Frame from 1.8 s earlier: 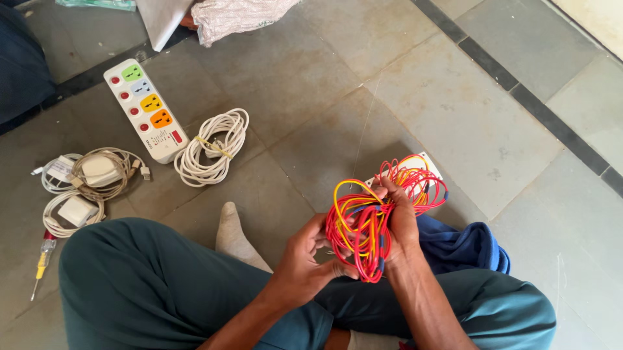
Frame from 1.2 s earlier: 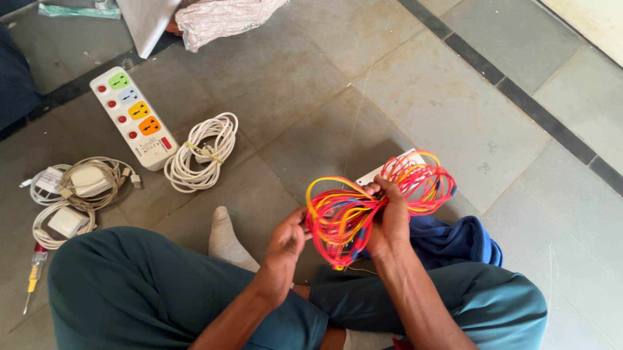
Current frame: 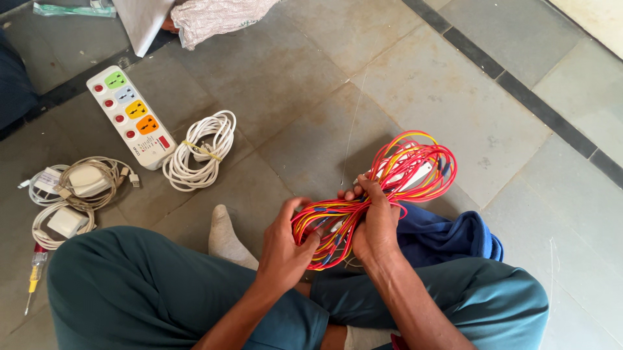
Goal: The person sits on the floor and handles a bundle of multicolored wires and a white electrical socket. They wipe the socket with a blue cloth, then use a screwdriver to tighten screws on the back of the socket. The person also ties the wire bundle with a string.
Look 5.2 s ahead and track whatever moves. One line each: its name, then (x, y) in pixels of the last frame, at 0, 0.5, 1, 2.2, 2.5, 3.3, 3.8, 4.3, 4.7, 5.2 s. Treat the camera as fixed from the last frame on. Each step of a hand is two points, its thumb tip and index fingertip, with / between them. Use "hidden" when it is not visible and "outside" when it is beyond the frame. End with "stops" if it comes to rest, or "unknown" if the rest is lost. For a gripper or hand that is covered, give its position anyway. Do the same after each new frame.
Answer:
red and yellow wire bundle: (373, 199) (366, 198) (366, 200) (328, 223) (325, 227) (325, 230) (322, 231) (319, 232) stops
left hand: (320, 228)/(308, 201) (305, 220)/(308, 224) (319, 231)/(327, 254) (333, 266)/(334, 210) (330, 263)/(326, 194) (305, 173)/(311, 145) (306, 173)/(305, 135) (303, 157)/(286, 144) (297, 156)/(295, 171) (295, 155)/(306, 164)
right hand: (362, 177)/(365, 179) (358, 177)/(357, 186) (363, 165)/(348, 170) (318, 201)/(319, 187) (310, 217)/(308, 205) (306, 235)/(287, 221) (299, 237)/(286, 223) (294, 235)/(301, 232) (289, 236)/(281, 220) (290, 235)/(281, 218)

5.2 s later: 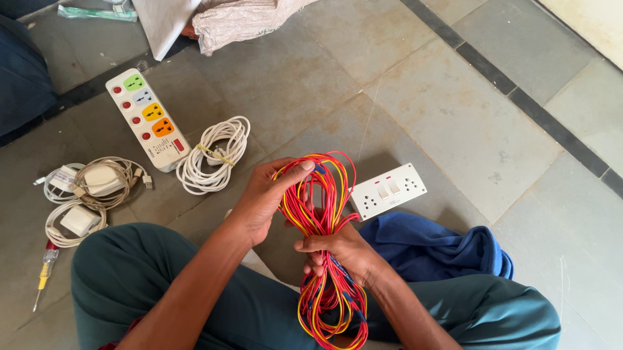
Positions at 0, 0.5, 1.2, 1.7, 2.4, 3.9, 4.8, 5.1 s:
red and yellow wire bundle: (323, 243) (325, 243) (324, 246) (326, 246) (325, 244) (333, 250) (331, 249) (339, 240)
left hand: (308, 166)/(318, 175) (307, 183)/(317, 180) (313, 189)/(315, 172) (319, 183)/(319, 173) (298, 183)/(308, 184) (296, 190)/(303, 193) (307, 178)/(302, 180) (304, 184)/(307, 157)
right hand: (299, 244)/(290, 227) (302, 250)/(291, 231) (299, 250)/(294, 237) (303, 251)/(302, 241) (305, 247)/(299, 234) (312, 263)/(297, 240) (306, 256)/(307, 240) (318, 235)/(320, 227)

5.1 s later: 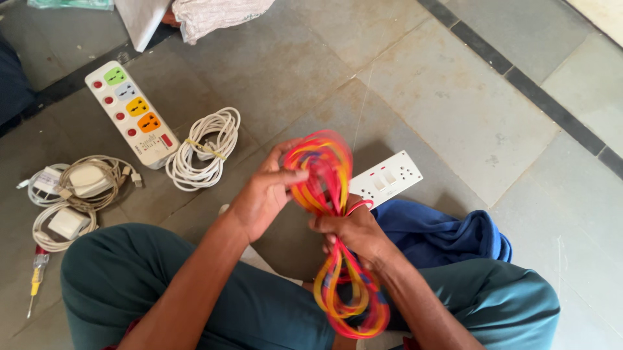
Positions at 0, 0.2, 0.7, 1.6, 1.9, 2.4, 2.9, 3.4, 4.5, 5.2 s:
red and yellow wire bundle: (336, 228) (332, 214) (320, 213) (290, 211) (284, 206) (280, 207) (280, 206) (279, 201) (287, 195) (284, 188)
white electrical socket box: (384, 180) (384, 180) (384, 180) (384, 180) (384, 180) (384, 180) (384, 180) (384, 180) (420, 172) (338, 217)
blue cloth: (440, 234) (440, 234) (440, 234) (440, 234) (440, 234) (459, 244) (433, 237) (450, 238) (441, 224) (388, 231)
left hand: (297, 173)/(300, 144) (341, 237)/(314, 174) (318, 224)/(319, 184) (298, 215)/(292, 189) (294, 208)/(285, 186) (284, 214)/(287, 180) (283, 213)/(287, 184) (284, 206)/(283, 181) (293, 208)/(295, 204) (302, 185)/(303, 181)
right hand: (314, 225)/(316, 216) (326, 187)/(324, 190) (324, 192)/(318, 185) (326, 281)/(325, 258) (403, 237)/(412, 201) (421, 203)/(432, 190) (367, 211)/(362, 191) (405, 203)/(402, 174) (389, 212)/(406, 155) (368, 208)/(348, 208)

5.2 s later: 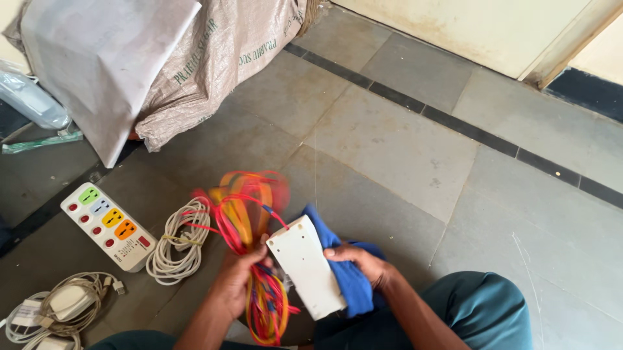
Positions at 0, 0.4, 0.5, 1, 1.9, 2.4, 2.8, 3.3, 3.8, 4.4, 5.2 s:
red and yellow wire bundle: (250, 253) (269, 248) (269, 244) (262, 233) (250, 232) (247, 225) (242, 222) (264, 214) (262, 221) (273, 221) (281, 224)
white electrical socket box: (307, 267) (310, 258) (308, 254) (307, 237) (297, 242) (299, 219) (296, 226) (332, 215) (318, 218) (336, 219) (339, 219)
blue cloth: (350, 267) (352, 266) (355, 255) (370, 265) (339, 253) (358, 268) (357, 273) (360, 259) (370, 236) (356, 271) (356, 271)
left hand: (266, 246)/(266, 242) (291, 240)/(290, 236) (295, 236)/(291, 230) (294, 225)/(285, 227) (282, 216)/(275, 210) (277, 216)/(275, 211) (249, 209)/(259, 212) (282, 208)/(282, 207) (288, 217)/(277, 212) (304, 222)/(295, 209) (313, 228)/(295, 209)
right hand: (329, 252)/(315, 257) (339, 242)/(334, 242) (338, 241)/(343, 243) (363, 229)/(366, 208) (322, 269)/(305, 237) (315, 297)/(294, 279) (339, 258)/(331, 225) (348, 246)/(354, 209) (350, 244)/(336, 218) (341, 231)/(361, 214) (337, 231)/(372, 205)

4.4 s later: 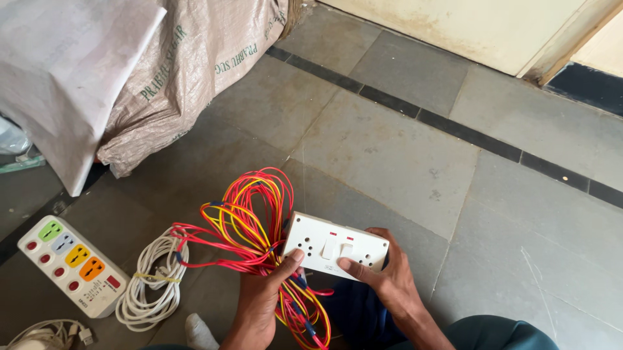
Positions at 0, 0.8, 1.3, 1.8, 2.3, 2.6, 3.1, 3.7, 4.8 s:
red and yellow wire bundle: (263, 255) (273, 258) (256, 254) (267, 255) (247, 241) (245, 245) (235, 244) (157, 251) outside
white electrical socket box: (336, 247) (339, 246) (323, 235) (328, 253) (318, 229) (317, 231) (304, 228) (238, 207) outside
blue cloth: (358, 306) (358, 306) (386, 274) (379, 281) (379, 283) (372, 293) (370, 284) (372, 289) (372, 289)
left hand: (298, 256)/(288, 238) (310, 261)/(288, 237) (290, 248)/(276, 240) (300, 252)/(278, 229) (273, 246)/(264, 229) (267, 244)/(261, 238) (261, 236)/(247, 222) (187, 223)/(177, 217) outside
right hand: (342, 263)/(363, 237) (337, 261)/(375, 225) (404, 236)/(424, 210) (370, 240)/(366, 221) (398, 243)/(389, 217) (384, 257)/(377, 229) (366, 305)/(349, 272) (355, 260)/(349, 250) outside

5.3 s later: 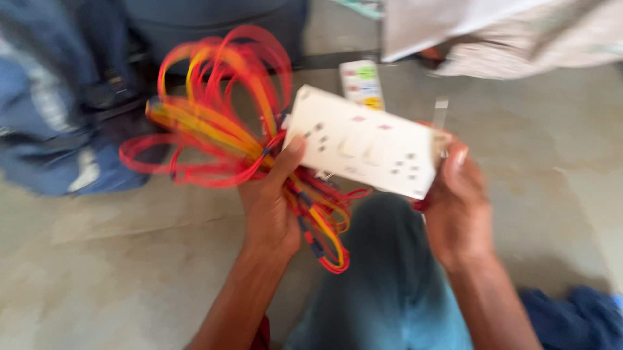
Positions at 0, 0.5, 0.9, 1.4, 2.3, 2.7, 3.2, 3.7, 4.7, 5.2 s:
red and yellow wire bundle: (263, 156) (525, 196) (522, 209) (540, 186) (546, 189) (537, 192) (533, 208) (517, 213) (449, 169) (453, 172)
white electrical socket box: (362, 142) (596, 247) (596, 253) (601, 228) (601, 230) (590, 229) (599, 256) (600, 269) (540, 266) (550, 260)
yellow and red tester screwdriver: (435, 160) outside outside outside outside outside outside outside (599, 299) (475, 274)
left hand: (299, 143)/(284, 124) (562, 208)/(544, 197) (556, 228)/(536, 215) (575, 211)/(558, 193) (580, 220)/(561, 189) (570, 215)/(553, 191) (568, 224)/(552, 219) (535, 236)/(529, 227) (458, 181)/(454, 167) (451, 182)/(456, 173)
right hand: (460, 149)/(423, 135) (609, 288)/(602, 264) outside outside outside outside outside/(618, 293) outside/(619, 305) (576, 291)/(585, 293) (464, 290)/(462, 271)

